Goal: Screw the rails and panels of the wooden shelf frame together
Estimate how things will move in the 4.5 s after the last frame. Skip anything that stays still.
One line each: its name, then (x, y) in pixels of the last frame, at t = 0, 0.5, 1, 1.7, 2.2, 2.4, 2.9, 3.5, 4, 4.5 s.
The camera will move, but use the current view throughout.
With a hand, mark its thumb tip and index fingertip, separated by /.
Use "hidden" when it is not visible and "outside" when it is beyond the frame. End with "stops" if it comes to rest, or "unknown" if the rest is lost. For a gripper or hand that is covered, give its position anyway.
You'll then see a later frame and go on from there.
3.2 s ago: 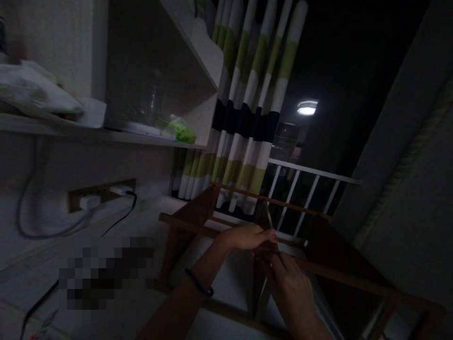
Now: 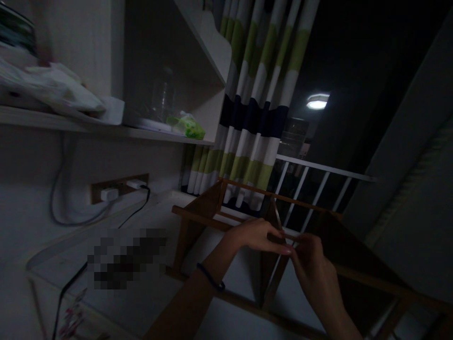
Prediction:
wooden shelf frame: (275, 257) (275, 257) (275, 257) (275, 257) (275, 257) (275, 257) (275, 257) (275, 257) (275, 257) (278, 245)
left hand: (291, 256)/(286, 248) (284, 249)/(288, 241) (286, 233)/(281, 244) (283, 223)/(285, 241) (285, 249)/(287, 242) (287, 251)/(287, 242) (283, 250)/(287, 241) (283, 250)/(287, 241) (281, 248)/(288, 237) (283, 241)/(289, 234)
right hand: (291, 247)/(297, 240) (300, 265)/(300, 261) (287, 279)/(279, 276) (274, 254)/(271, 249) (290, 248)/(290, 255) (290, 254)/(291, 260) (290, 259)/(288, 269) (288, 261)/(282, 265) (293, 280)/(286, 278) (437, 298)/(421, 276)

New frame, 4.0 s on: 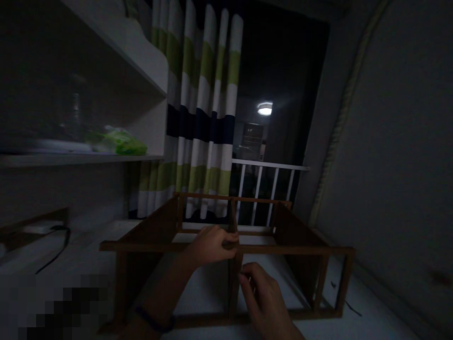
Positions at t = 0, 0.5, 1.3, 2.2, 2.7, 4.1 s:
wooden shelf frame: (234, 257) (237, 249) (239, 247) (243, 246) (243, 246) (255, 237)
right hand: (241, 280)/(237, 280) (342, 251)/(334, 238) (335, 252)/(326, 241) (366, 313)/(356, 313) (370, 312)/(361, 311) (327, 313)/(330, 320)

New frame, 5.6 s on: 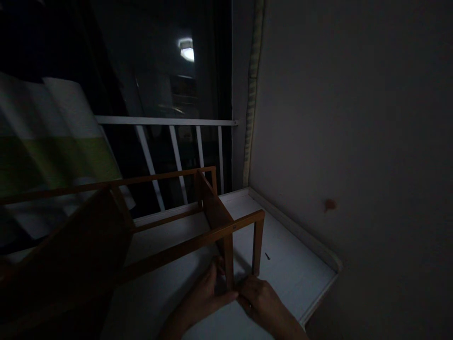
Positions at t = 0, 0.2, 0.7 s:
wooden shelf frame: (106, 263) (97, 269) (59, 301)
left hand: (231, 292)/(228, 264) (236, 282)/(227, 261) (238, 308)/(230, 274)
right hand: (237, 297)/(236, 299) (241, 295)/(234, 291) (246, 321)/(235, 319)

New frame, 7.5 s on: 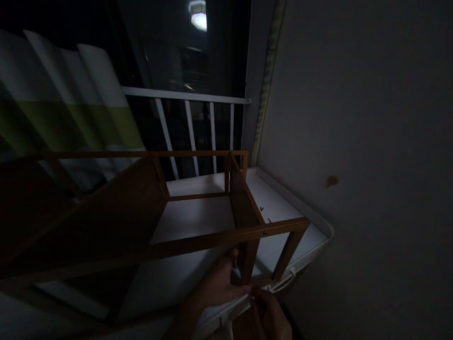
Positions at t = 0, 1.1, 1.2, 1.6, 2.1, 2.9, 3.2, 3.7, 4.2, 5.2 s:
wooden shelf frame: (127, 231) (119, 244) (119, 245) (119, 243) (117, 245) (116, 247) (117, 246) (118, 245) stops
small dark screw: (251, 294) (254, 306) stops
left hand: (246, 289)/(247, 263) (251, 301)/(246, 271) (251, 302)/(246, 273) (251, 303)/(247, 273) (252, 306)/(250, 272) (252, 307)/(250, 272) (251, 307)/(248, 267) (250, 307)/(249, 265) (251, 308)/(248, 263) (250, 309)/(247, 267)

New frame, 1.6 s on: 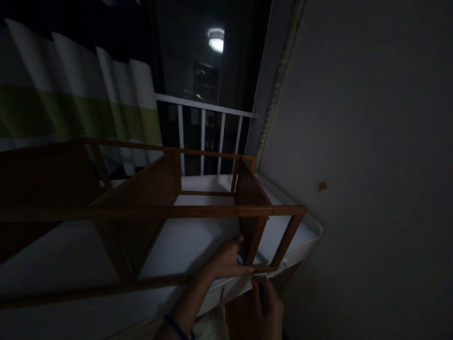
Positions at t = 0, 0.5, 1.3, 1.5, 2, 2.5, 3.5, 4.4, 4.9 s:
right hand: (256, 287)/(251, 283) (252, 290)/(249, 285) (251, 286)/(247, 285) (251, 291)/(253, 285) (264, 304)/(257, 300) (254, 304)/(250, 294) (250, 297)/(245, 297) (251, 292)/(249, 293) (250, 291)/(253, 299)

